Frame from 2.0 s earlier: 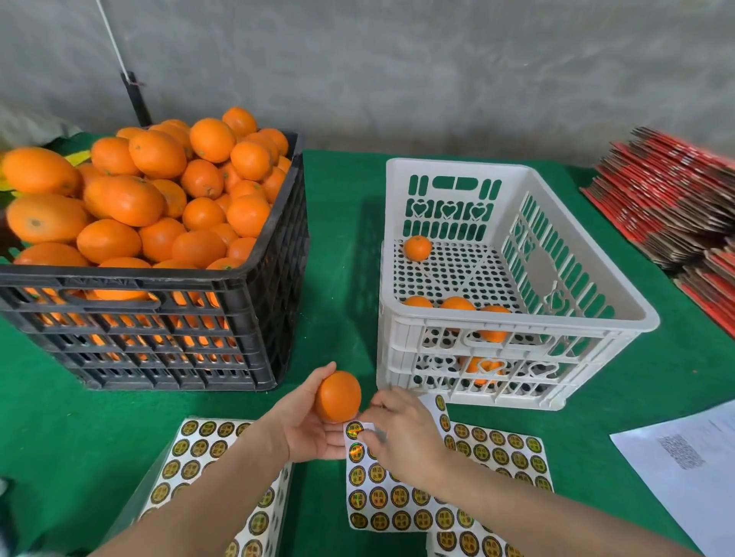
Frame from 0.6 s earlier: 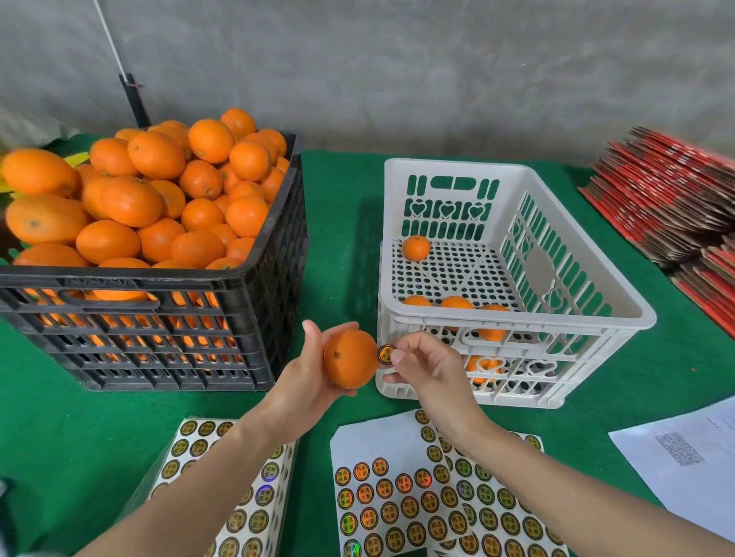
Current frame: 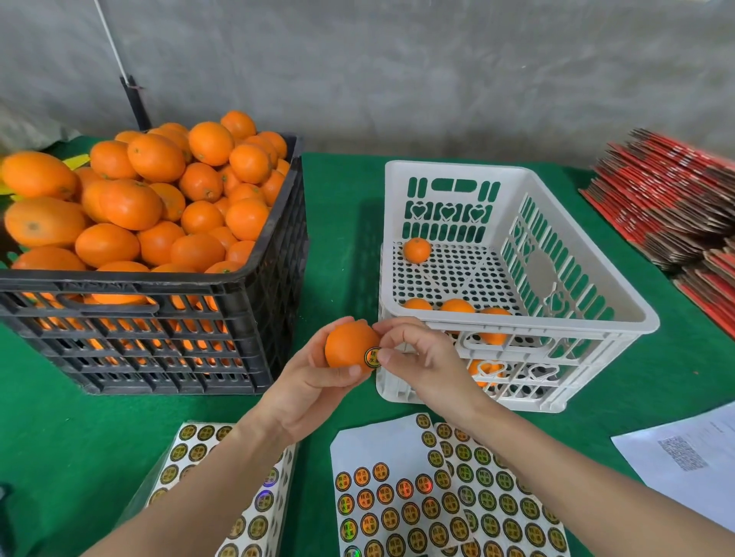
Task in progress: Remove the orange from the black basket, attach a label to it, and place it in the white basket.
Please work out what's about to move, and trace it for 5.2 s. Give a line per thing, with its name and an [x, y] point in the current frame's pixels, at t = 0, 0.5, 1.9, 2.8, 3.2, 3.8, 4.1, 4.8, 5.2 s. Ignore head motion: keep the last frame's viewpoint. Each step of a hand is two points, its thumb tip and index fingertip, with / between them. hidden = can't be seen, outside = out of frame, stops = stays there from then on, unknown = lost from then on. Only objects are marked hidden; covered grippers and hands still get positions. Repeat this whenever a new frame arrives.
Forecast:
orange: [351, 348] [358, 342] [491, 291] [489, 241] stops
orange: [247, 219] [247, 219] [247, 219] [289, 217] [377, 403] [359, 386] [355, 376] [362, 382] [362, 378]
partly used sticker sheet: [395, 489] [395, 489] [395, 489] [396, 488] [371, 475] [340, 477] [339, 478] [324, 478] [341, 480]
left hand: [372, 386]/[363, 320] [369, 381]/[369, 315] [220, 189]/[226, 176] [315, 225]/[306, 204] [393, 408]/[396, 408] [362, 378]/[385, 384] [356, 362]/[382, 374] [363, 371]/[382, 373] [362, 368]/[382, 367]
right hand: [374, 353]/[374, 356] [373, 338]/[376, 343] [484, 300]/[490, 279] [409, 423]/[408, 399] [398, 417]/[397, 398] [403, 409]/[392, 396] [400, 402]/[388, 390] [399, 412]/[391, 399] [403, 399]/[394, 395]

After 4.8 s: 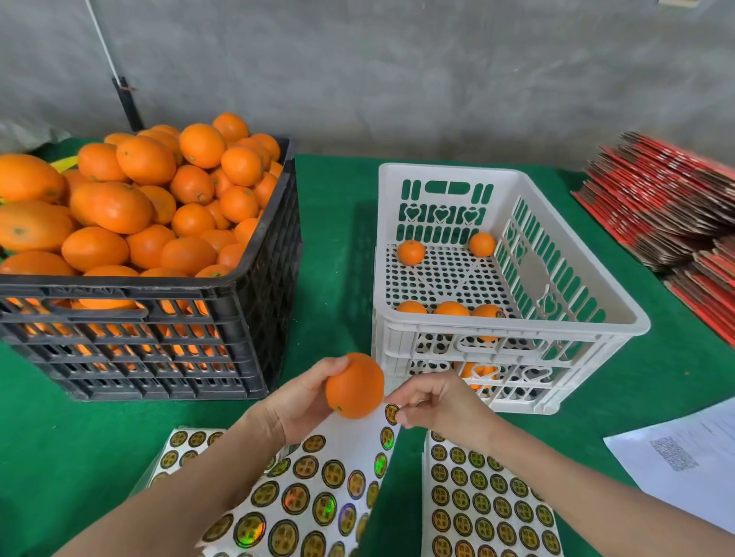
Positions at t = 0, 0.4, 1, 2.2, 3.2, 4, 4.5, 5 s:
orange: [355, 386] [355, 382] [354, 428] [368, 360] [369, 355] [476, 293] [448, 243] [448, 243]
orange: [121, 209] [121, 209] [121, 209] [121, 209] [121, 209] [121, 209] [133, 205] [296, 287]
partly used sticker sheet: [316, 485] [334, 486] [338, 508] [323, 496] [323, 496] [323, 496] [323, 496] [329, 507]
round gold sticker: [393, 413] [395, 407] hidden [383, 358] [370, 351] hidden hidden hidden
left hand: [355, 376]/[375, 377] [354, 373]/[376, 371] [371, 412]/[369, 407] [359, 328]/[386, 346] [350, 321]/[388, 351] [244, 212]/[255, 206] [159, 236]/[115, 189] [312, 309]/[312, 282]
right hand: [392, 416]/[384, 404] [396, 403]/[387, 399] [389, 413]/[385, 378] [381, 345]/[378, 349] [365, 345]/[376, 283] [451, 288]/[456, 263] [334, 281]/[320, 263] [344, 441]/[325, 437]

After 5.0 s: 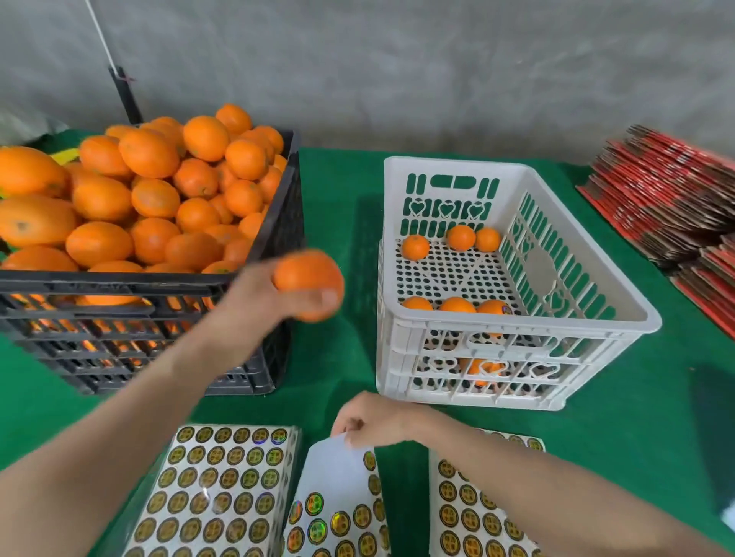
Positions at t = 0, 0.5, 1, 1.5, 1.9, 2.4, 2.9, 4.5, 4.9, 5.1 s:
orange: [308, 285] [364, 387] [347, 380] [356, 361] [362, 374] [361, 369] [354, 395] [376, 374] [399, 259] [442, 256]
partly used sticker sheet: [339, 503] [380, 485] [371, 472] [391, 467] [386, 470] [382, 472] [358, 493] [331, 487] stops
round gold sticker: hidden hidden hidden [383, 396] [382, 403] [381, 412] [384, 404] [384, 377] [412, 258] hidden
left hand: [324, 307]/[321, 279] [369, 401]/[392, 393] [351, 392]/[378, 386] [364, 354]/[384, 354] [374, 368]/[386, 375] [369, 368]/[382, 369] [371, 399]/[378, 394] [378, 379]/[390, 359] [358, 274]/[363, 272] [277, 204]/[290, 198]
right hand: [351, 437]/[332, 433] [375, 419]/[371, 389] [397, 402]/[391, 388] [388, 388]/[376, 383] [388, 408]/[388, 414] [378, 414]/[375, 404] [384, 411]/[386, 413] [382, 371]/[391, 339] [375, 278]/[390, 226] [434, 267]/[441, 251]

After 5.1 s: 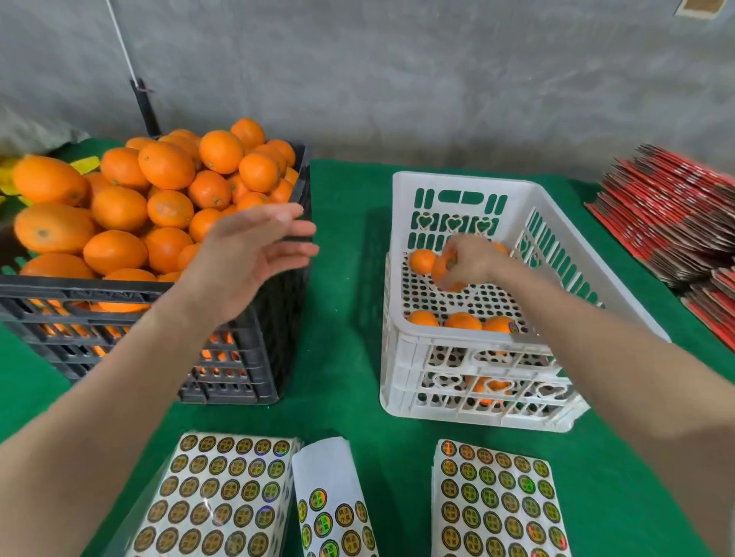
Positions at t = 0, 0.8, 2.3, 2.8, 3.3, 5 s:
orange: [208, 263] [211, 261] [337, 402] [337, 390] [342, 426] [351, 359]
partly used sticker sheet: [333, 503] [333, 503] [346, 471] [366, 468] [371, 492] [369, 479]
round gold sticker: hidden hidden hidden [361, 438] [381, 405] [358, 355]
left hand: [288, 219]/[301, 213] [210, 266]/[202, 249] [344, 404]/[366, 397] [341, 396]/[364, 395] [346, 450]/[364, 415] [345, 380]/[373, 338]
right hand: [441, 283]/[448, 267] [332, 250]/[318, 222] [362, 443]/[364, 424] [360, 434]/[369, 433] [385, 399]/[383, 407] [375, 343]/[386, 308]

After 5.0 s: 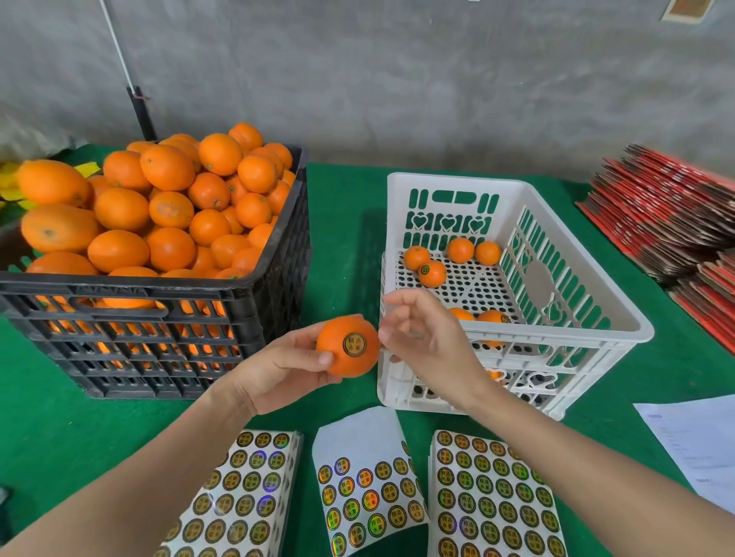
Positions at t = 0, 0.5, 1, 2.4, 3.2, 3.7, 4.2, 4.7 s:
orange: [348, 347] [419, 229] [443, 302] [463, 288] stops
orange: [118, 251] [118, 251] hidden [353, 379] [316, 355] [344, 366] [351, 388] [354, 371]
partly used sticker sheet: [367, 480] [367, 480] [367, 480] [349, 474] [355, 423] [378, 442] [369, 455] [387, 343]
round gold sticker: hidden hidden hidden hidden hidden [383, 396] [378, 390] [372, 382]
left hand: [342, 364]/[369, 328] [298, 203]/[304, 187] [194, 195]/[196, 178] [366, 386]/[373, 371] [335, 345]/[332, 343] [355, 357]/[364, 358] [370, 379]/[368, 378] [359, 402]/[383, 354]
right hand: [371, 331]/[381, 298] [405, 242]/[418, 208] [405, 269]/[408, 263] [356, 415]/[355, 404] [387, 410]/[392, 378] [383, 400]/[377, 387] [391, 405]/[391, 403] [373, 379]/[374, 373]

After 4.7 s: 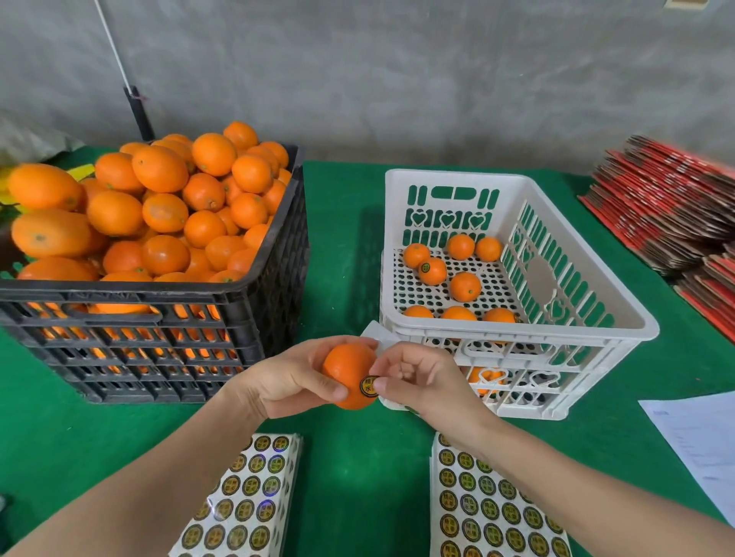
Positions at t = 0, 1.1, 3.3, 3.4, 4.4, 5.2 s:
orange: [351, 374] [357, 372] [473, 300] stops
orange: [165, 255] [165, 255] hidden hidden [313, 366] [332, 420]
partly used sticker sheet: [386, 345] [389, 392] [326, 448] [339, 444] [330, 430] [295, 478]
right hand: [371, 383]/[371, 377] [350, 419]/[343, 335] [347, 412]/[334, 395] [356, 409]/[345, 394] [378, 403]/[367, 387] [379, 407]/[379, 409]

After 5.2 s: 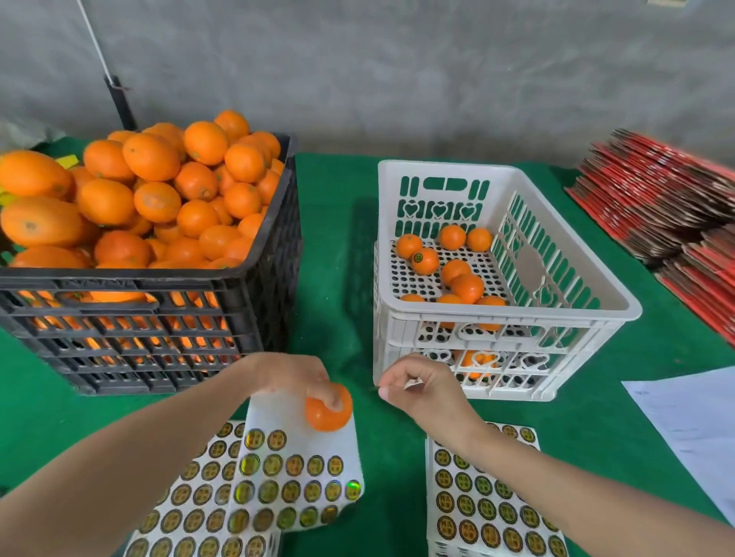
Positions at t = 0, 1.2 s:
orange: [328, 407] [353, 315]
partly used sticker sheet: [296, 459] [330, 444]
left hand: [342, 408]/[321, 411] [357, 316]/[372, 298]
right hand: [377, 389]/[378, 390] [369, 316]/[367, 314]

